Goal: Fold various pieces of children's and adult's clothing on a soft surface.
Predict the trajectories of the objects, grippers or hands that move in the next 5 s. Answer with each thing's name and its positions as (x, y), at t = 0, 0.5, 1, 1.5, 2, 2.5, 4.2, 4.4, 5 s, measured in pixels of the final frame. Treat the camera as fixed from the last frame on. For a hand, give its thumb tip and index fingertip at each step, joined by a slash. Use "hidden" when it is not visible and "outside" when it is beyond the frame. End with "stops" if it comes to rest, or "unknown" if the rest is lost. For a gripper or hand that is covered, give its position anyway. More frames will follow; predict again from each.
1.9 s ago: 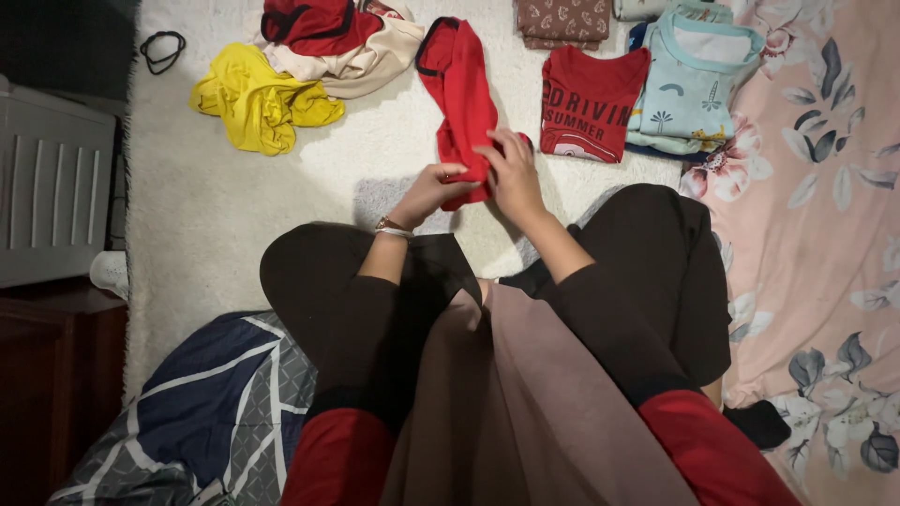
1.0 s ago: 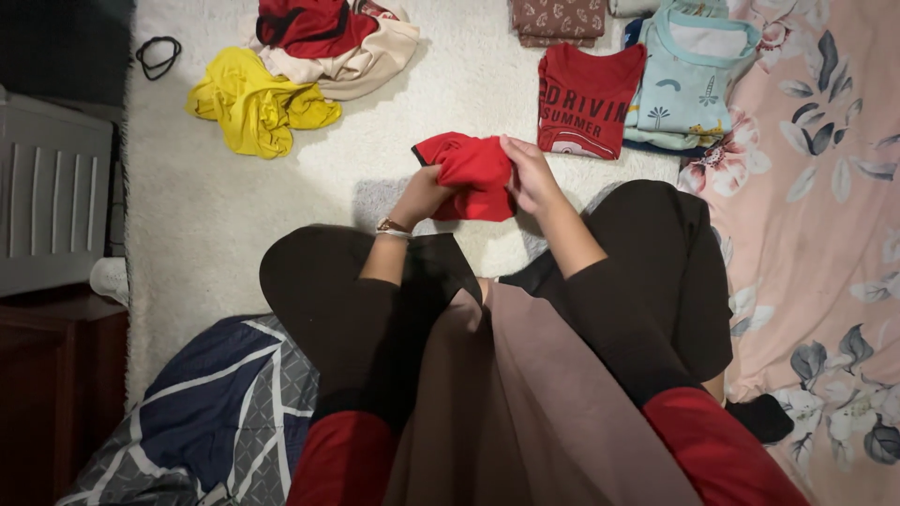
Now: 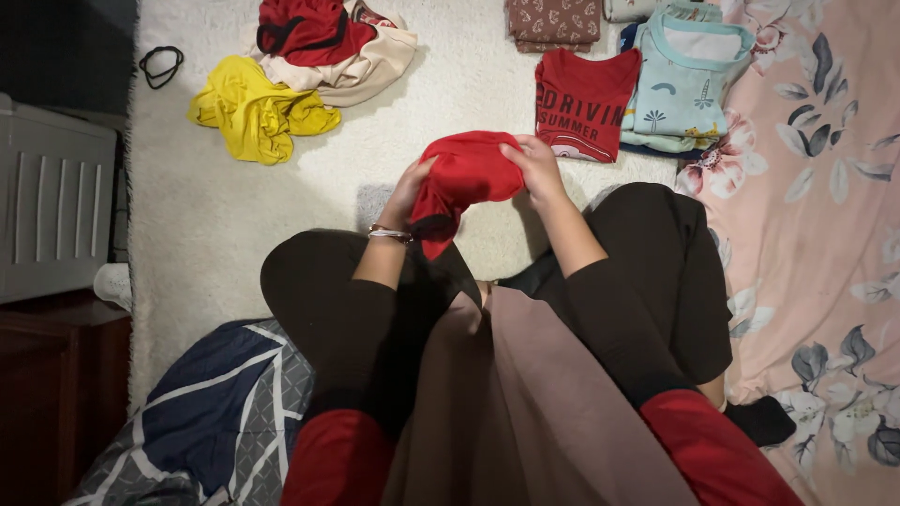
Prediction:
red shorts with dark trim: (464, 174) (448, 175) (466, 148) (469, 117) (470, 128) (492, 115) outside (483, 53) (469, 111)
left hand: (435, 159)/(454, 153) (424, 148)/(442, 140) (408, 135)/(412, 121) (446, 172)/(454, 146) (448, 166)/(447, 115) (476, 104)/(516, 53) outside (401, 97)/(404, 79) (426, 169)/(427, 148)
right hand: (501, 146)/(498, 140) (493, 151)/(489, 147) (587, 113)/(577, 106) (530, 144)/(535, 135) (516, 145)/(515, 129) (522, 130)/(521, 107) unknown

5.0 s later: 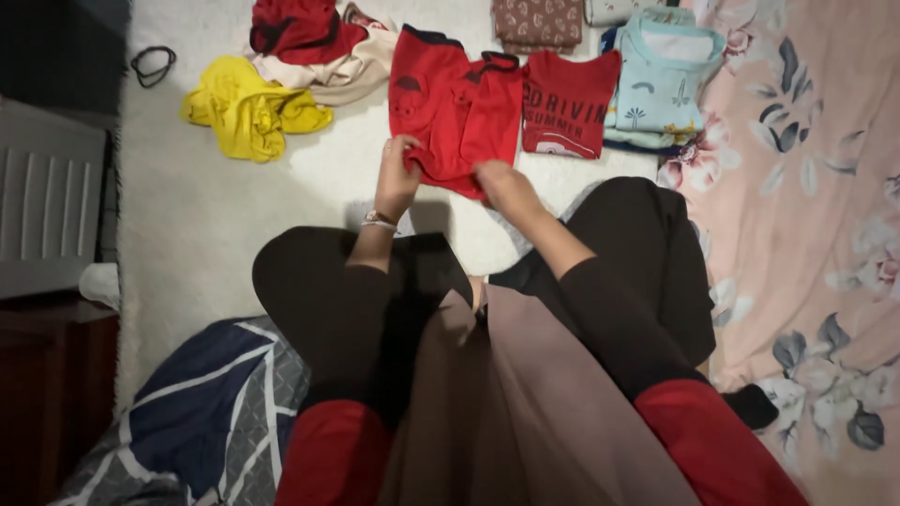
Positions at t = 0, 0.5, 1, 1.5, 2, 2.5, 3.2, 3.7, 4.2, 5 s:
red shorts with dark trim: (454, 112) (450, 111) (468, 74) (487, 25) (446, 119) (443, 118) (453, 132) (462, 136) stops
left hand: (414, 170)/(415, 148) (394, 164)/(400, 148) (380, 25)/(381, 4) (396, 4)/outside (355, 167)/(371, 158) (458, 214)/(452, 193) (454, 221)/(458, 205) (456, 226)/(454, 217) (456, 231)/(452, 224) (416, 178)/(400, 198)
right hand: (484, 186)/(472, 165) (488, 187)/(478, 170) (541, 41)/(531, 34) (600, 15)/outside (465, 226)/(458, 214) (509, 132)/(512, 104) (564, 114)/(567, 119) (561, 118)/(567, 120) (547, 120)/(547, 124) (538, 87)/(542, 85)

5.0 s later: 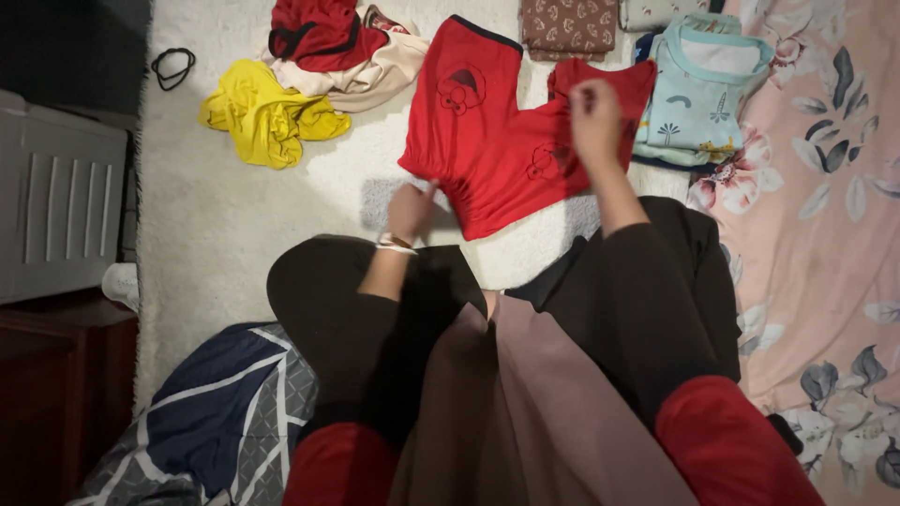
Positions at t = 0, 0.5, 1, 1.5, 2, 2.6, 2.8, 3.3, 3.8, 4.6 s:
red shorts with dark trim: (489, 143) (485, 134) (414, 23) (464, 117) (464, 124) (458, 127) (448, 101) (431, 98) (438, 105) (449, 137)
left hand: (439, 182)/(422, 201) (413, 137)/(413, 132) (391, 67)/(391, 42) (407, 187)/(423, 178) (415, 190)/(416, 190) (417, 198)/(412, 191) (391, 149)/(386, 148) (378, 125)/(366, 130) (385, 134)/(379, 140) (388, 158)/(360, 152)
right hand: (573, 91)/(577, 89) (514, 57)/(512, 55) (591, 55)/(586, 35) (546, 174)/(547, 153) (571, 190)/(563, 186) (558, 117)/(553, 110) (516, 44)/(512, 36) (467, 19)/(465, 16) (487, 74)/(501, 73) (497, 92)/(511, 86)

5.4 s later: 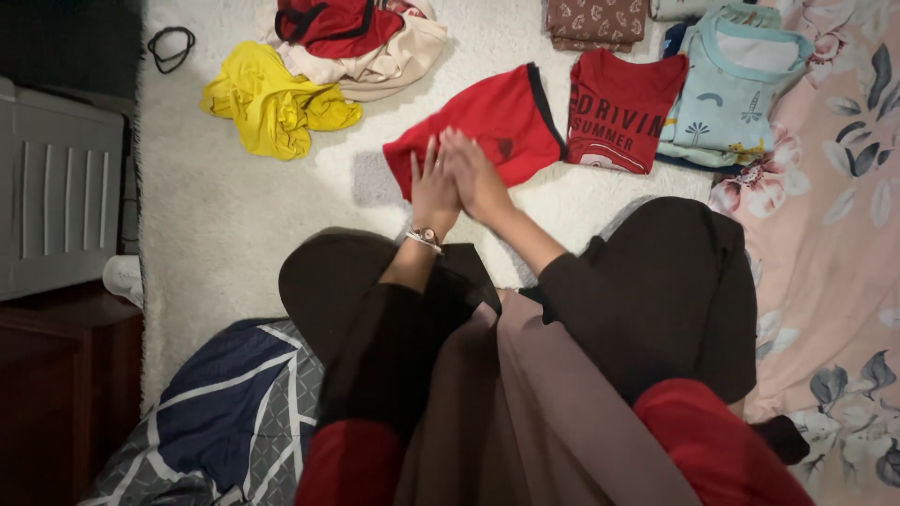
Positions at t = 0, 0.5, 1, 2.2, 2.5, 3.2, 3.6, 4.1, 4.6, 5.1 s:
red shorts with dark trim: (485, 129) (475, 143) (495, 122) (527, 114) (513, 131) (465, 136) (483, 139) (487, 144) (478, 144) (507, 148)
left hand: (454, 173)/(453, 138) (445, 174)/(430, 136) (464, 165)/(452, 133) (476, 169)/(476, 133) (469, 159)/(477, 142) (443, 150)/(435, 145) (469, 159)/(466, 121) (470, 150)/(461, 113) (468, 151)/(456, 118) (519, 153)/(515, 122)
right hand: (456, 155)/(448, 129) (505, 139)/(513, 101) (459, 148)/(452, 115) (599, 85)/(601, 85) (555, 93)/(558, 83) (486, 144)/(473, 129) (471, 159)/(469, 124) (497, 102)/(504, 68) (488, 121)/(500, 85) (526, 149)/(521, 129)

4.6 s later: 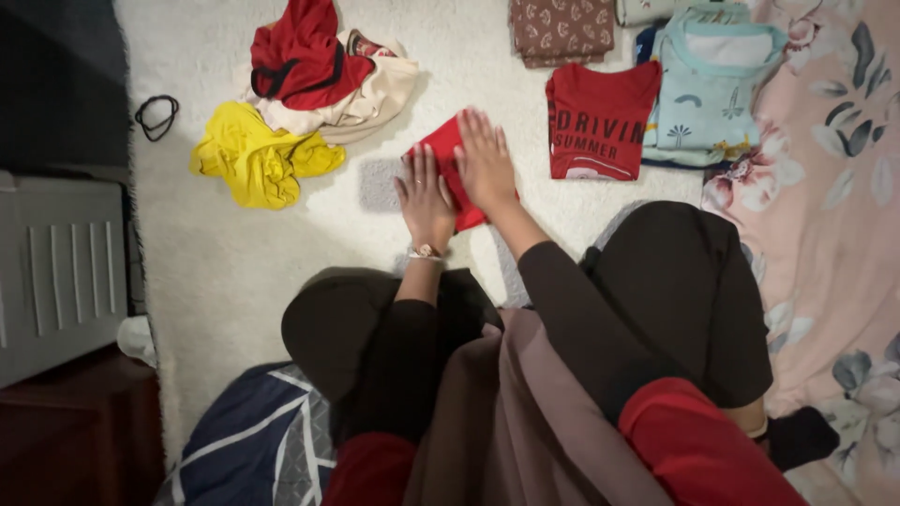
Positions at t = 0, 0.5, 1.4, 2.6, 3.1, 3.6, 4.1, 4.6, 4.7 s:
red shorts with dark trim: (453, 169) (480, 169) (641, 103) (613, 116) stops
red Elmo shirt: (305, 62) (305, 62) (305, 62) (305, 62) (305, 62) (338, 65) (451, 130) (527, 169) (525, 163)
left hand: (443, 177)/(428, 146) (492, 174)/(485, 145) (623, 65)/(634, 55) (533, 168)/(530, 144) (415, 160)/(397, 136) (372, 139)/(347, 119) (447, 169)/(439, 134) (482, 184)/(485, 170) (474, 182)/(484, 172)
right hand: (459, 145)/(466, 110) (500, 169)/(494, 149) (695, 83)/(693, 67) (542, 149)/(537, 121) (407, 155)/(398, 112) (370, 118)/(361, 96) (483, 190)/(483, 177) (533, 155)/(542, 139) (544, 160)/(544, 142)

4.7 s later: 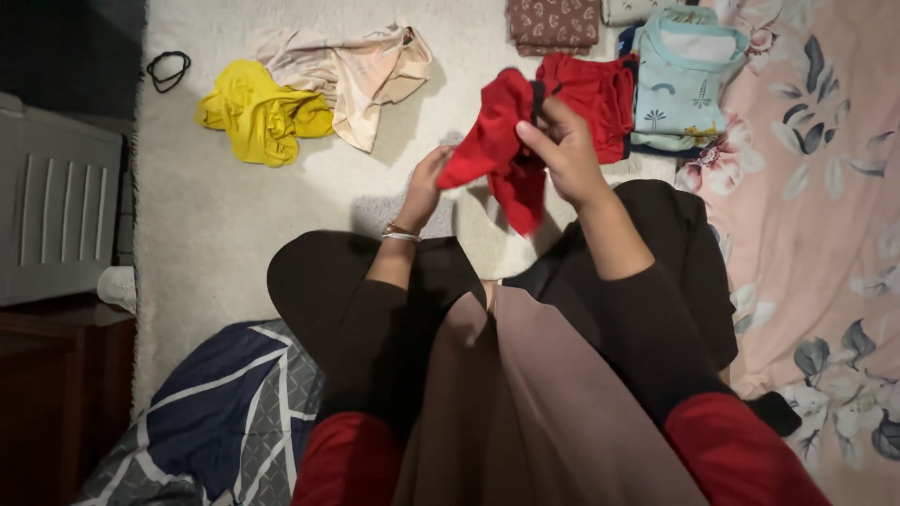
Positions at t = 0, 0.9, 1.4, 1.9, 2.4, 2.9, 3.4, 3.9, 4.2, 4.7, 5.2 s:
red Elmo shirt: (503, 145) (492, 173) (488, 147) (499, 146) (493, 138) (480, 122) (470, 138) (475, 139) (476, 152) (473, 154) (479, 162)
left hand: (452, 156)/(462, 149) (460, 163)/(463, 162) (451, 151)/(448, 145) (433, 170)/(438, 167) (459, 165)/(463, 157) (443, 173)/(448, 172) (463, 171)/(460, 176) (488, 200)/(487, 196) (442, 160)/(454, 163) (433, 148)/(449, 162) (459, 166)/(466, 184)
right hand: (515, 127)/(516, 111) (521, 171)/(527, 143) (531, 145)/(533, 126) (537, 176)/(531, 147) (522, 159)/(508, 127) (522, 160)/(505, 130) (495, 202)/(491, 184) (484, 171)/(490, 159) (475, 178)/(473, 168) (484, 173)/(483, 169) (486, 162)/(487, 145)

